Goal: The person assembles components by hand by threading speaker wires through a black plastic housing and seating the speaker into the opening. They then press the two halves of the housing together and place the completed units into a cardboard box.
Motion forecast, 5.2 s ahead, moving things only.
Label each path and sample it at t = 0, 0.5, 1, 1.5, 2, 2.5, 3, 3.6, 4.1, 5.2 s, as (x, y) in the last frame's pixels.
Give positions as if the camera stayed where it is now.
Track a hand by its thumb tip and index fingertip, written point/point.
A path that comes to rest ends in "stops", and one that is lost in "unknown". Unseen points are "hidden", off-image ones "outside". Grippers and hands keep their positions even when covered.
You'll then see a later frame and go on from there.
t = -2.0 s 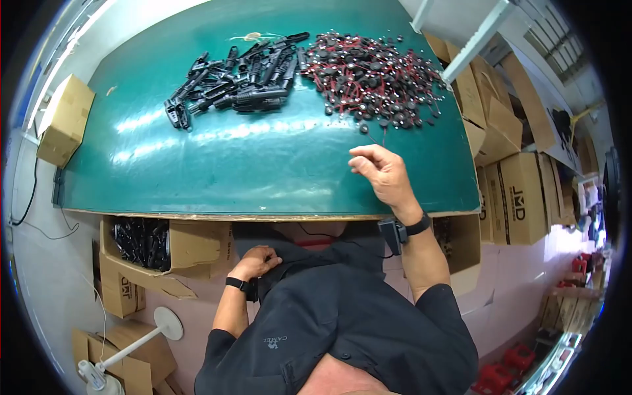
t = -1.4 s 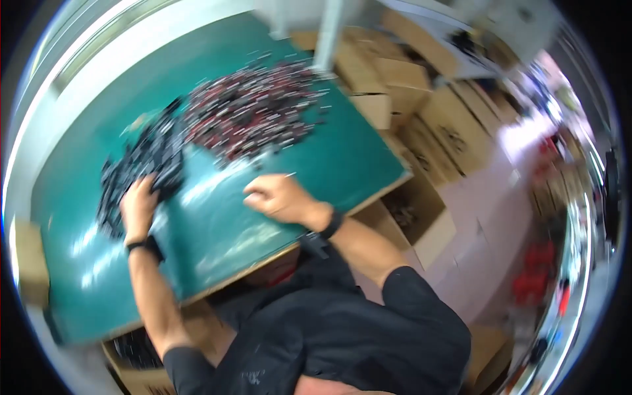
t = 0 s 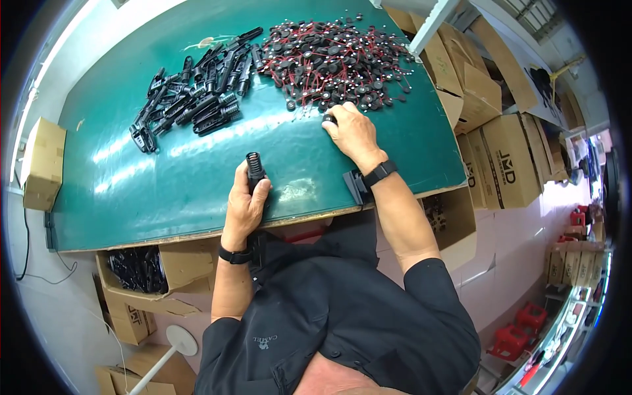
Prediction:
black plastic housing: (256, 174) (260, 178) (259, 179) (265, 180) (265, 183) (267, 185) stops
round speaker with red wire: (328, 118) (337, 119) (303, 138) (316, 137) (317, 141) (307, 152) (307, 157) (307, 158) (308, 157) (308, 166)
left hand: (265, 179)/(256, 157) (271, 186)/(259, 158) (269, 187)/(260, 160) (273, 188)/(265, 166) (280, 196)/(265, 168) (281, 197)/(271, 170) stops
right hand: (329, 121)/(334, 111) (334, 124)/(332, 117) (302, 141)/(296, 132) (315, 136)/(312, 129) (319, 142)/(316, 135) (308, 155)/(297, 146) (309, 157)/(294, 153) (311, 160)/(296, 157) (310, 160)/(297, 155) (306, 167)/(297, 159)

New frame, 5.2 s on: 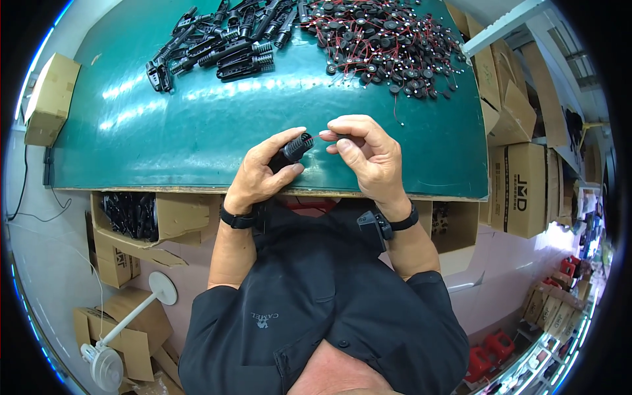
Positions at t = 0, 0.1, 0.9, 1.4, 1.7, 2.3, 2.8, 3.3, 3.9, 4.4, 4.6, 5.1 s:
black plastic housing: (291, 152) (290, 154) (275, 160) (276, 161) (277, 161) (278, 163) (280, 163) (281, 163) (294, 167) stops
round speaker with red wire: (345, 139) (342, 146) (316, 184) (321, 187) (324, 187) (317, 182) (311, 178) (310, 177) (324, 161) stops
left hand: (301, 170)/(301, 131) (300, 172)/(300, 131) (290, 174)/(290, 139) (288, 171)/(291, 140) (289, 171)/(293, 140) (288, 172)/(295, 143) (286, 173)/(295, 143) (285, 171)/(296, 142) (292, 181)/(298, 148) (293, 185)/(301, 155) (290, 184)/(293, 156) (291, 184)/(299, 155)
right hand: (340, 140)/(331, 128) (339, 147)/(333, 133) (315, 198)/(319, 190) (322, 199)/(326, 190) (325, 201)/(329, 192) (319, 197)/(321, 188) (314, 192)/(315, 182) (314, 192)/(314, 180) (324, 174)/(320, 155) (323, 175)/(319, 159) (324, 176)/(321, 161) (326, 171)/(325, 156)

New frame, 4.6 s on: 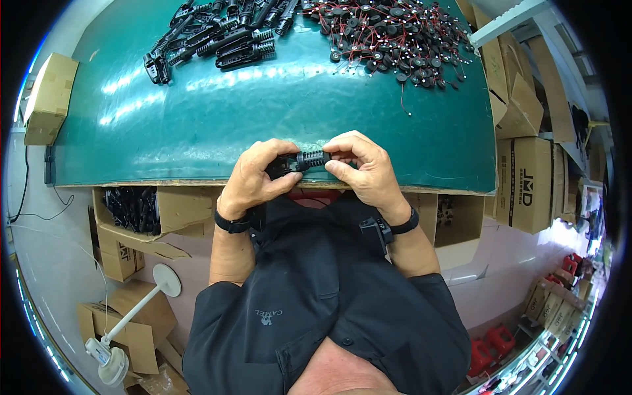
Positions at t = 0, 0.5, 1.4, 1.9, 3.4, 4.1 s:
black plastic housing: (296, 162) (295, 163) (296, 163) (299, 162) (262, 121) (175, 72)
round speaker with red wire: (327, 157) (331, 154) (330, 156) (330, 157) (264, 130) hidden
left hand: (294, 176)/(297, 147) (295, 176)/(302, 146) (293, 176)/(302, 149) (292, 177)/(303, 148) (245, 134)/(248, 121) (180, 86)/(177, 67)
right hand: (329, 167)/(325, 152) (331, 163)/(330, 147) (332, 162)/(327, 148) (331, 162)/(326, 149) (313, 166)/(314, 148) (327, 151)/(323, 135)

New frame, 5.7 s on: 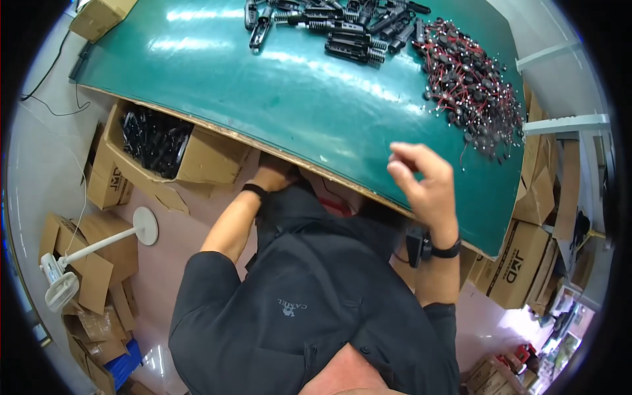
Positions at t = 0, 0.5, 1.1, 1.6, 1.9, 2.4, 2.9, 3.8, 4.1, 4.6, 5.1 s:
black plastic housing: (354, 53) (354, 53) (348, 54) (339, 92) (340, 108) (333, 121) (334, 123) stops
round speaker with red wire: hidden hidden (421, 91) (419, 89) (427, 99) (407, 141) (395, 149) (365, 145) (378, 136) (374, 131) (381, 132)
left hand: (290, 179)/(288, 159) (272, 171)/(268, 160) (335, 69)/(345, 50) (329, 102)/(340, 83) (328, 119)/(337, 94) (323, 130)/(330, 105) (322, 132)/(329, 109) (320, 133)/(330, 112) stops
right hand: (387, 164)/(386, 148) (476, 144)/(481, 120) (433, 118)/(440, 107) (410, 105)/(415, 99) (418, 116)/(419, 110) (405, 147)/(407, 133) (393, 158)/(394, 142) (369, 152)/(370, 143) (375, 146)/(380, 136) (373, 137)/(375, 131) (379, 136)/(383, 127)

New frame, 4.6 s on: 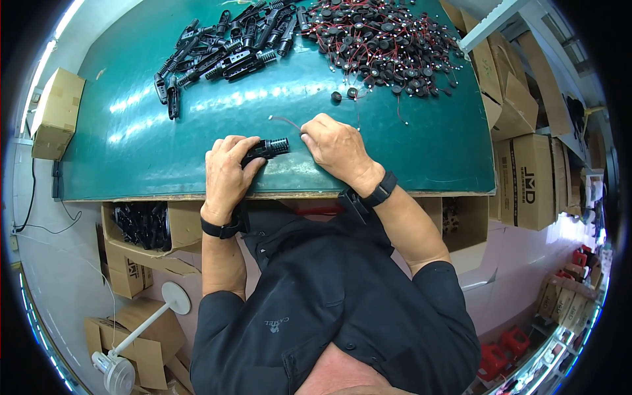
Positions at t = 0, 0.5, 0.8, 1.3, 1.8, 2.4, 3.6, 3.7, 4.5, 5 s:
black plastic housing: (263, 149) (263, 149) (262, 149) (253, 146) (256, 158) (249, 163) (249, 166) (249, 166) (261, 165) (270, 166)
round speaker with red wire: (304, 133) (311, 131) (311, 128) (322, 128) (322, 129) (302, 170) (290, 179) (289, 178) (293, 160) (301, 156)
left hand: (259, 161)/(257, 139) (259, 161)/(257, 139) (258, 161)/(257, 140) (251, 160)/(247, 138) (262, 169)/(251, 147) (258, 171)/(243, 148) unknown
right hand: (307, 138)/(306, 132) (311, 135)/(311, 125) (310, 135)/(310, 122) (322, 134)/(319, 120) (332, 136)/(324, 121) (307, 190)/(299, 177) (294, 201)/(287, 191) (294, 200)/(287, 191) (292, 168)/(286, 151) (303, 164)/(299, 147)

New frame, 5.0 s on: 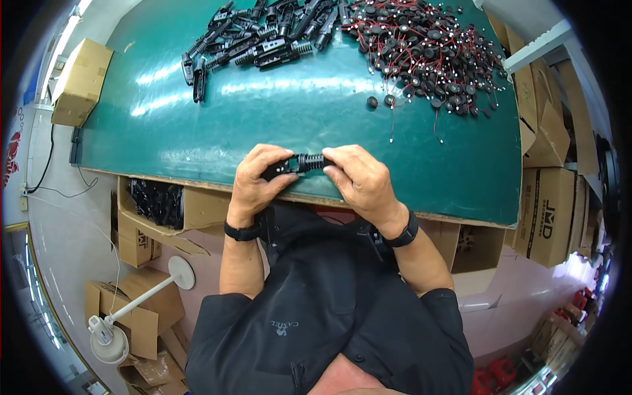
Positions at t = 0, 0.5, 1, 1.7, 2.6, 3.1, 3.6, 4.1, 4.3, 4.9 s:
black plastic housing: (293, 165) (297, 166) (299, 165) (290, 171) (253, 153) (131, 192) hidden hidden hidden hidden
round speaker with red wire: (327, 161) (330, 161) (333, 162) (323, 169) (282, 153) hidden hidden hidden hidden hidden
black plastic housing: (282, 55) (282, 55) (282, 55) (282, 55) (282, 55) (282, 55) (282, 55) (288, 68) (290, 68) (298, 70)
round speaker with red wire: (372, 102) (372, 102) (372, 102) (372, 102) (372, 102) (372, 102) (376, 102) (343, 111) (282, 145) (290, 141)
round speaker with red wire: (389, 100) (389, 100) (389, 100) (389, 100) (389, 100) (389, 100) (369, 100) (348, 100) (313, 124) (313, 124)
right hand: (328, 169)/(326, 151) (335, 170)/(331, 154) (337, 168)/(332, 154) (330, 172)/(325, 154) (329, 182)/(327, 166) (338, 175)/(335, 160) (370, 108)/(371, 93) (365, 137)/(358, 133) (369, 136)/(365, 130) (368, 138)/(370, 124)

